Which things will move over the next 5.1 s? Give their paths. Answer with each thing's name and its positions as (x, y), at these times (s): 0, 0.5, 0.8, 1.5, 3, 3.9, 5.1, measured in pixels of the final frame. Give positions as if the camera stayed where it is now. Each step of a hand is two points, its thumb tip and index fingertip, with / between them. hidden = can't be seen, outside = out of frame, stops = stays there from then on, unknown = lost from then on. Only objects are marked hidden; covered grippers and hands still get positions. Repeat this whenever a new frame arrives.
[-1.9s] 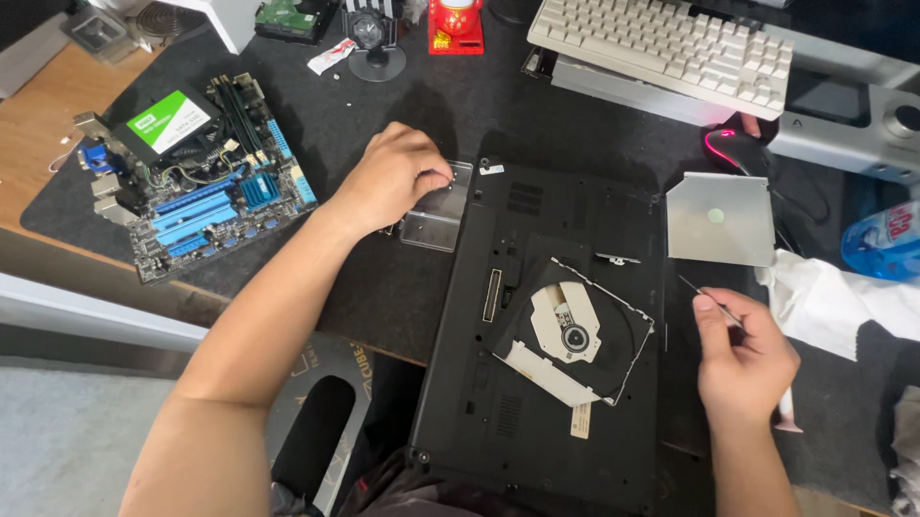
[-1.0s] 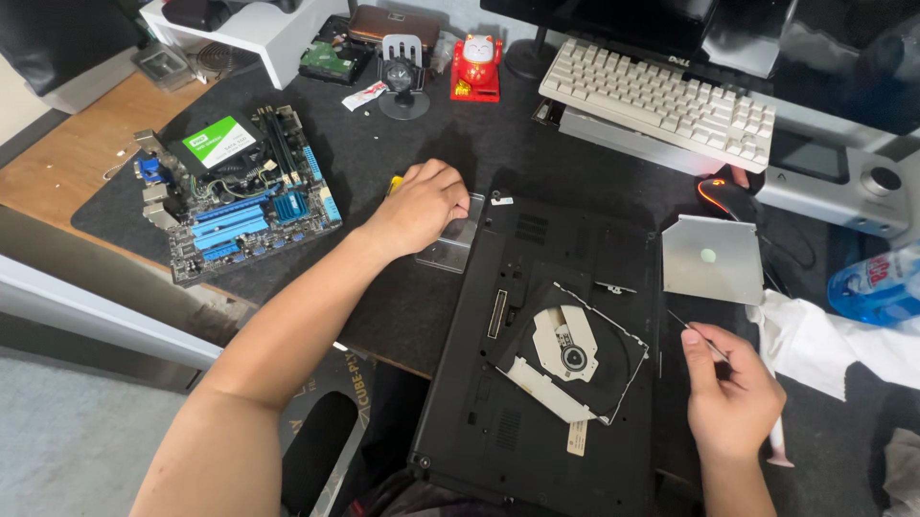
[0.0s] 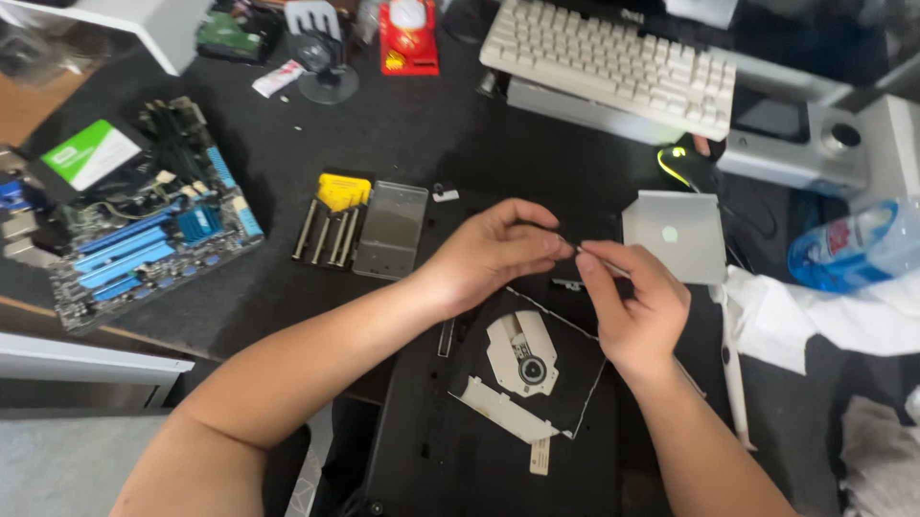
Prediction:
left hand: (556, 253)/(557, 231) (546, 233)/(543, 222) (548, 238)/(546, 227) (552, 241)/(559, 228) (555, 246)/(567, 236) stops

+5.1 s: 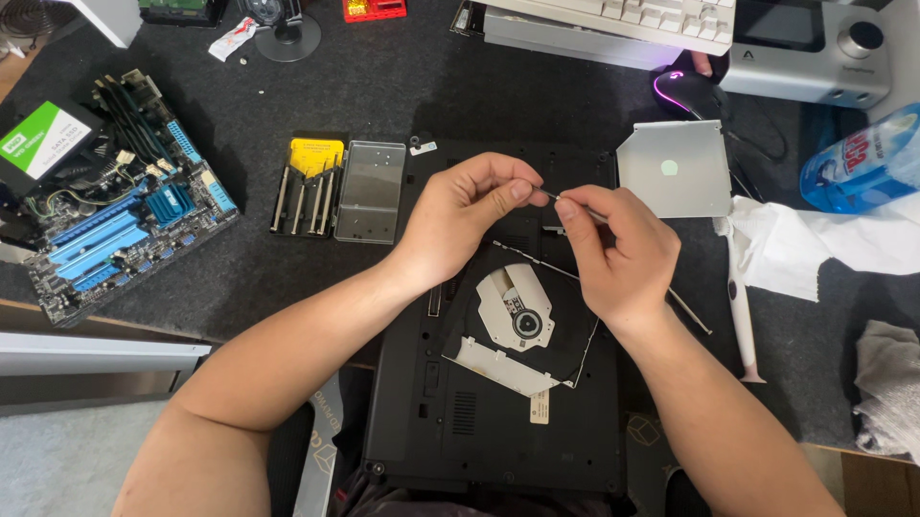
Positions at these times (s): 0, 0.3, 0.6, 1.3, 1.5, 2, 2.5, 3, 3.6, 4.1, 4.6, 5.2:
thin silver precision screwdriver: (585, 211) (591, 215) (609, 291) (606, 330) stops
tiny screw: (539, 188) (544, 195) (562, 277) hidden hidden hidden hidden hidden hidden hidden hidden hidden
left hand: (535, 190)/(547, 186) (541, 198)/(550, 190) (557, 281)/(567, 275) (551, 334)/(548, 334) (550, 333)/(549, 333) (546, 328)/(546, 325) stops
right hand: (572, 200)/(568, 201) (575, 208)/(576, 207) (594, 283)/(601, 288) (588, 325)/(583, 330) (586, 320)/(583, 324) (593, 337)/(593, 339) stops

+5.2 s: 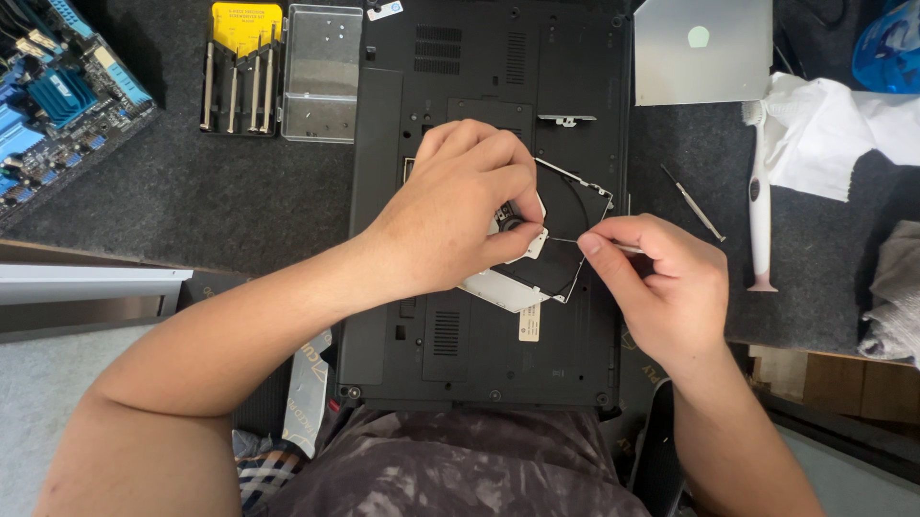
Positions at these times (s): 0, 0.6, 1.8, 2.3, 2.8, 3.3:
thin silver precision screwdriver: (602, 244) (603, 245) (647, 251) (656, 247) stops
left hand: (542, 237)/(533, 236) (541, 236)/(533, 237) (552, 235)/(542, 238) (546, 208)/(542, 222) (552, 220)/(545, 233) (539, 232)/(537, 230)
right hand: (593, 242)/(594, 251) (594, 243)/(596, 251) (638, 242)/(633, 248) (654, 242)/(647, 250) (649, 241)/(647, 246) (646, 241)/(642, 247)

